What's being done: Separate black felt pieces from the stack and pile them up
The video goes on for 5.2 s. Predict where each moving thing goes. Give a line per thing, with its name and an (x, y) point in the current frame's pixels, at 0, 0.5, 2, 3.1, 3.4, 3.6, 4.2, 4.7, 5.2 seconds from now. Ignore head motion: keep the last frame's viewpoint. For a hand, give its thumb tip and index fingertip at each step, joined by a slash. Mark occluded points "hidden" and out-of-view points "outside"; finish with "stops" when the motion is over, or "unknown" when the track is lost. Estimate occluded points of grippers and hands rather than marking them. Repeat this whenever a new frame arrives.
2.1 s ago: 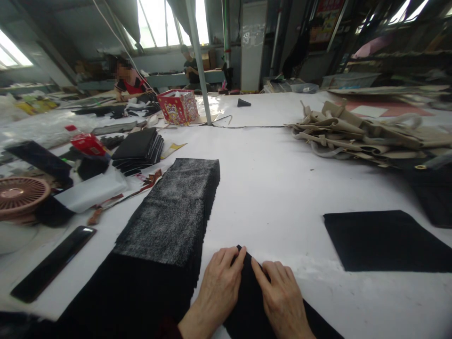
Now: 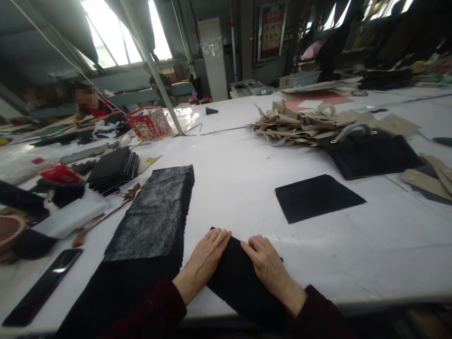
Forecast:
black felt piece: (242, 281) (242, 279) (245, 280) (241, 278) (243, 278) (242, 276) (246, 279) (249, 283) (254, 282)
left hand: (219, 247)/(234, 233) (223, 252)/(242, 237) (238, 258)/(266, 249) (237, 260)/(267, 252) (242, 256)/(258, 249) (270, 261)/(273, 257) (275, 258)/(279, 260) (277, 260)/(279, 264) (268, 247)/(276, 244)
right hand: (250, 251)/(240, 246) (265, 259)/(255, 251) (280, 269)/(273, 260) (280, 278)/(274, 258) (297, 277)/(290, 260) (295, 272)/(292, 256) (282, 263)/(276, 268) (279, 262)/(273, 266) (281, 258)/(273, 257)

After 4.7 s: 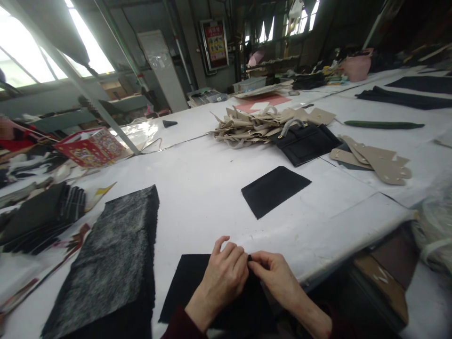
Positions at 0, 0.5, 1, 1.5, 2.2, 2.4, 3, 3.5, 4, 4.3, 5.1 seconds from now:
black felt piece: (222, 296) (227, 294) (228, 295) (229, 294) (229, 289) (229, 289) (228, 289) (228, 292) (228, 288) stops
left hand: (245, 261)/(248, 265) (236, 251)/(242, 245) (241, 254)/(248, 256) (242, 252)/(249, 250) (242, 253)/(250, 249) (242, 254)/(250, 249) (241, 258)/(251, 246) (241, 260)/(253, 247) (242, 259)/(254, 245) (241, 260)/(254, 246) (225, 265)/(240, 247)
right hand: (248, 262)/(244, 268) (248, 258)/(243, 258) (249, 258)/(246, 264) (254, 255)/(248, 253) (257, 247)/(251, 250) (257, 247)/(250, 249) (259, 254)/(250, 249) (262, 256)/(252, 247) (265, 255)/(253, 245) (267, 256)/(254, 243) (267, 252)/(247, 240)

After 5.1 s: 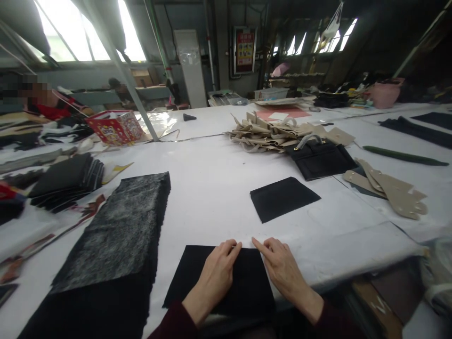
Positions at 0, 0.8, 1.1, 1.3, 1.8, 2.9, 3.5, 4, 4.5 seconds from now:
black felt piece: (223, 281) (223, 279) (225, 276) (232, 270) (267, 238) (278, 196) stops
black felt piece: (88, 313) (88, 313) (88, 313) (88, 313) (88, 313) (88, 313) outside outside outside
left hand: (227, 258)/(243, 244) (213, 259)/(225, 247) (210, 252)/(210, 256) (212, 256)/(213, 255) (241, 226)/(236, 233) (120, 287)/(117, 294) (108, 299)/(117, 299) unknown
right hand: (269, 254)/(251, 239) (270, 260)/(253, 249) (251, 254)/(242, 238) (257, 265)/(245, 247) (289, 215)/(293, 219) (252, 218)/(250, 213) (128, 292)/(117, 301) (131, 291)/(120, 302) (140, 258)/(142, 267)

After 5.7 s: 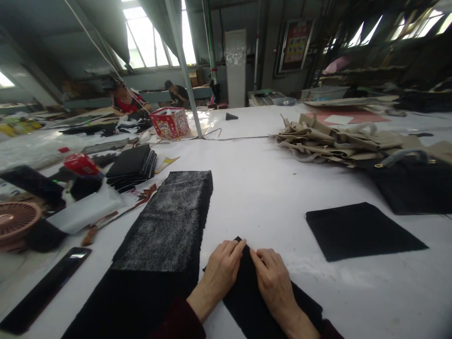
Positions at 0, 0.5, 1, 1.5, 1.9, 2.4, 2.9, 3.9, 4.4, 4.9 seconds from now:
black felt piece: (254, 292) (251, 287) (250, 283) (249, 282) (252, 285) (260, 302) (265, 312) (273, 321) (277, 323) (282, 326)
left hand: (238, 255)/(248, 241) (236, 254)/(249, 241) (234, 254)/(246, 240) (235, 254)/(245, 239) (235, 249)/(242, 234) (240, 261)/(252, 246) (241, 264)/(259, 249) (252, 272)/(272, 264) (259, 279)/(281, 274) (260, 285)/(289, 278)
right hand: (259, 261)/(249, 250) (258, 262)/(248, 249) (258, 261)/(247, 249) (258, 260)/(248, 249) (257, 261)/(248, 250) (267, 268)/(257, 256) (276, 278)/(265, 265) (299, 299)/(287, 282) (311, 310)/(296, 291) (319, 317)/(305, 297)

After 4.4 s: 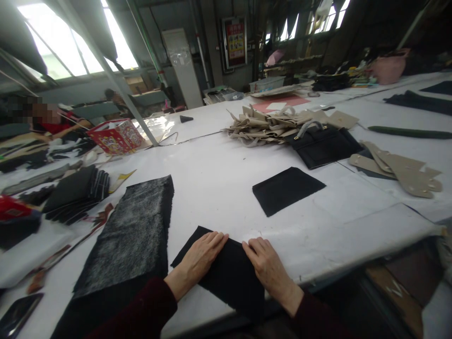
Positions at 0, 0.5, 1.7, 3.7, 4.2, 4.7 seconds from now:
left hand: (215, 248)/(231, 238) (217, 252)/(237, 238) (228, 256)/(251, 247) unknown
right hand: (252, 253)/(241, 244) (257, 255)/(247, 246) (264, 258)/(258, 249) unknown

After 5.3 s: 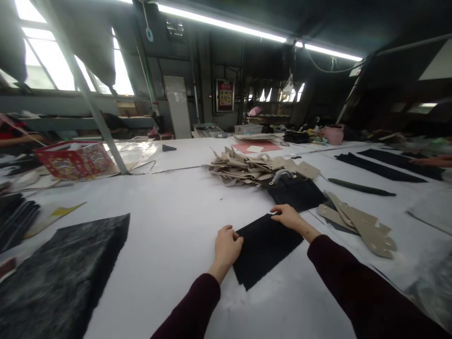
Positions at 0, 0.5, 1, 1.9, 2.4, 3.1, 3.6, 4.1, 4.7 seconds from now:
left hand: (239, 239)/(239, 242) (228, 250)/(225, 238) outside outside unknown

